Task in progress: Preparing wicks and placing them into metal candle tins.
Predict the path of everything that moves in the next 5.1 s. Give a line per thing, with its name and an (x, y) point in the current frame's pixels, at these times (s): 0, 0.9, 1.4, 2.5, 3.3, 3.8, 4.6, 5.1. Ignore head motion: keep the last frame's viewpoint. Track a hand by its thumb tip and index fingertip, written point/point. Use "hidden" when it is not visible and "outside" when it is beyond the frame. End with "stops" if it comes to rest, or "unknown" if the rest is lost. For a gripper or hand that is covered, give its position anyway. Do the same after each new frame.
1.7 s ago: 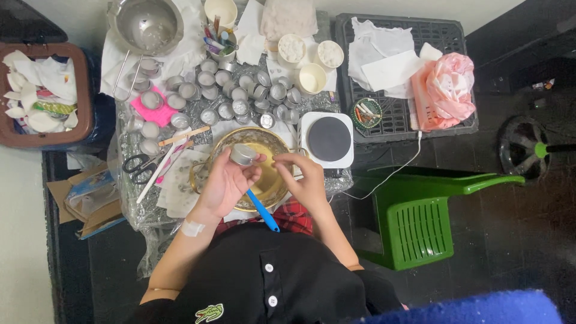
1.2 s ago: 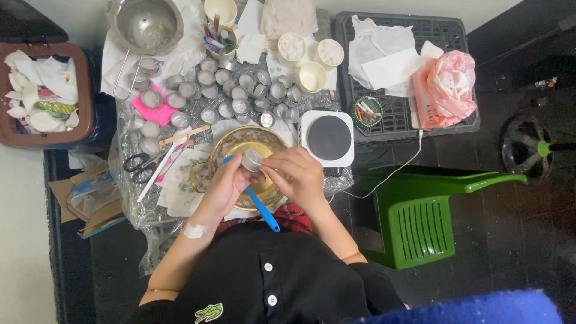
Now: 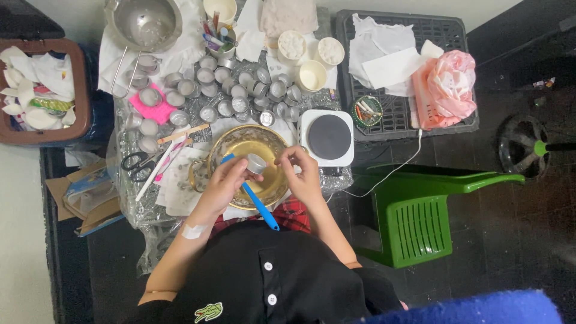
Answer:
small metal candle tin: (256, 164) (247, 162) (238, 148) (331, 135) stops
small metal candle tin: hidden hidden hidden hidden (219, 148) (241, 164) (217, 159) (156, 179)
left hand: (244, 162)/(256, 159) (244, 171)/(247, 151) (245, 159)/(238, 135) (160, 116)/(146, 101) (213, 159)/(205, 147) (238, 182)/(224, 146) (220, 169)/(214, 145) (160, 183)/(161, 171)
right hand: (282, 159)/(282, 159) (274, 163)/(280, 151) (264, 181)/(273, 178) (265, 178)/(253, 158) (254, 170)/(256, 170) (258, 173)/(258, 161) (266, 157)/(269, 151) (260, 168)/(261, 159)

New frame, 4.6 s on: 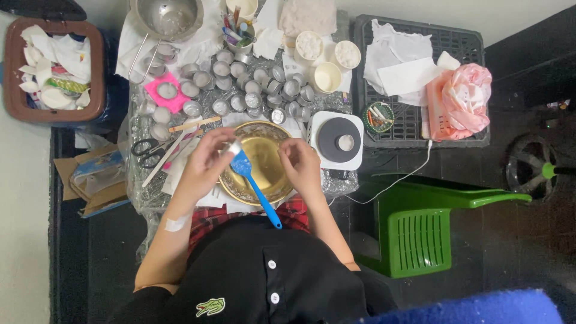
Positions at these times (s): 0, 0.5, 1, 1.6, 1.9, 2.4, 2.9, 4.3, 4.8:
small metal candle tin: (233, 148) (169, 162) (206, 163) (254, 165) (256, 169) (254, 171) (249, 179) (227, 177) (233, 175)
thin metal tweezers: hidden hidden hidden (273, 150) (280, 148) (284, 144) (272, 157) hidden hidden
left hand: (235, 158)/(232, 134) (172, 166)/(175, 154) (183, 142)/(179, 140) (265, 165)/(262, 160) (270, 164)/(266, 161) (269, 165)/(264, 163) (262, 173)/(258, 171) (241, 172)/(238, 171) (248, 170)/(245, 169)
right hand: (281, 151)/(284, 146) (273, 162)/(275, 154) (275, 169)/(274, 162) (271, 159)/(270, 154) (278, 155)/(273, 155) (275, 157)/(273, 156) (279, 152)/(275, 153) (271, 169)/(277, 165) (283, 159)/(275, 141)

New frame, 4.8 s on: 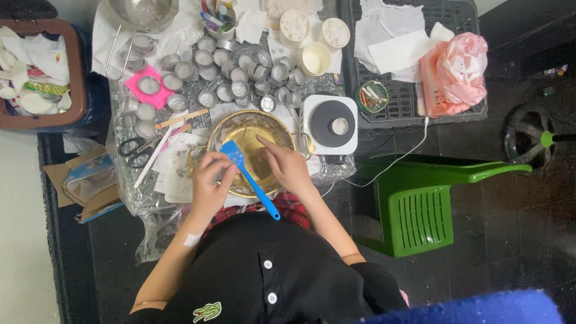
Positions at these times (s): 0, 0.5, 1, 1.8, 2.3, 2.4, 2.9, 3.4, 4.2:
small metal candle tin: (219, 175) (229, 162) (240, 148) (248, 152) (243, 152) (243, 152) (238, 151) (237, 150) (239, 160)
thin metal tweezers: hidden (282, 138) (268, 156) (266, 158) (267, 155) (268, 155) (267, 159) (268, 157) (266, 152)
left hand: (234, 168)/(231, 167) (249, 165)/(253, 162) (240, 159)/(243, 135) (231, 147)/(255, 138) (231, 149)/(247, 142) (230, 147)/(249, 143) (225, 141)/(253, 145) (223, 140)/(251, 146) (238, 170)/(241, 148)
right hand: (269, 154)/(260, 136) (277, 144)/(272, 146) (278, 164)/(272, 158) (274, 163)/(270, 157) (278, 162)/(275, 157) (278, 163)/(275, 158) (277, 165)/(272, 161) (277, 168)/(264, 148) (275, 164)/(263, 137)

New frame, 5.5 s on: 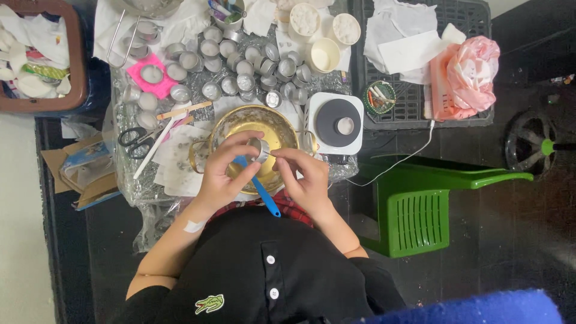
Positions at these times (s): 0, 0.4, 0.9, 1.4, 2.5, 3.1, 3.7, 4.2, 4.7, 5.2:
small metal candle tin: (258, 149) (253, 148) (258, 149) (258, 149) (263, 145) (259, 139) (329, 109) (342, 116) stops
thin metal tweezers: (271, 156) (266, 155) (271, 152) hidden hidden (282, 148) (288, 171) (280, 164) (265, 161) (261, 165)
left hand: (258, 165)/(256, 153) (254, 162)/(256, 151) (258, 164)/(259, 153) (259, 164)/(259, 152) (265, 159)/(264, 147) (261, 152)/(260, 138) (326, 118)/(341, 97) (315, 120)/(325, 97) (259, 163)/(258, 160) (252, 172)/(251, 158)
right hand: (279, 159)/(275, 152) (274, 160)/(270, 152) (277, 156)/(274, 149) (275, 157)/(272, 150) (279, 155)/(274, 147) (288, 153)/(285, 148) (278, 170)/(301, 179) (285, 171)/(278, 162) (268, 166)/(268, 163) (268, 169)/(267, 163)

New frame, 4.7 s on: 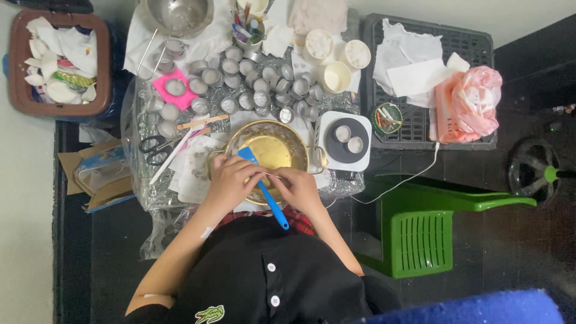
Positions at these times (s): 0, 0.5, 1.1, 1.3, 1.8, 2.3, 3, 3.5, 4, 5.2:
thin metal tweezers: (268, 174) (264, 177) (161, 184) hidden hidden hidden (194, 164) (188, 163) (202, 174) hidden
left hand: (262, 175)/(262, 172) (256, 183)/(256, 170) (179, 176)/(178, 174) (175, 176)/(172, 177) (208, 176)/(204, 171) (192, 158)/(189, 155) (177, 153)/(184, 153) (165, 158)/(170, 157) (203, 175)/(202, 167) (195, 167)/(198, 158)
right hand: (271, 178)/(271, 176) (271, 181)/(270, 175) (271, 182)/(271, 180) (270, 181)/(271, 179) (272, 180)/(270, 177) (277, 183)/(275, 178) (274, 184)/(271, 179) (275, 181)/(272, 177) (275, 181)/(271, 177) (286, 183)/(276, 166)

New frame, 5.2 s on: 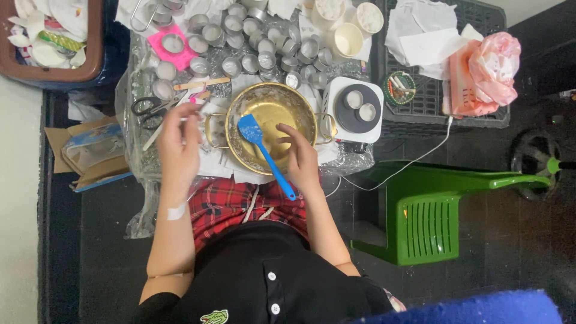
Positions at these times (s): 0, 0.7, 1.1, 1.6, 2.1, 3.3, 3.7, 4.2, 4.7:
blue silicone spatula: (266, 157) (266, 157) (237, 154) (235, 137) (250, 135) (236, 139) (230, 128) (229, 126) (234, 133)
left hand: (195, 118)/(198, 109) (294, 199)/(290, 168) (237, 153)/(237, 147) (200, 131)/(208, 125) (230, 134)/(223, 125) (216, 148)/(219, 145) (214, 141)/(213, 136) (208, 145)/(208, 129) (291, 169)/(286, 127)
right hand: (292, 145)/(282, 125) (326, 146)/(321, 146) (314, 151)/(308, 147) (303, 146)/(305, 148) (298, 132)/(303, 130) (277, 138)/(292, 135) (293, 137)/(289, 135) (290, 150)/(283, 139) (307, 148)/(300, 126)

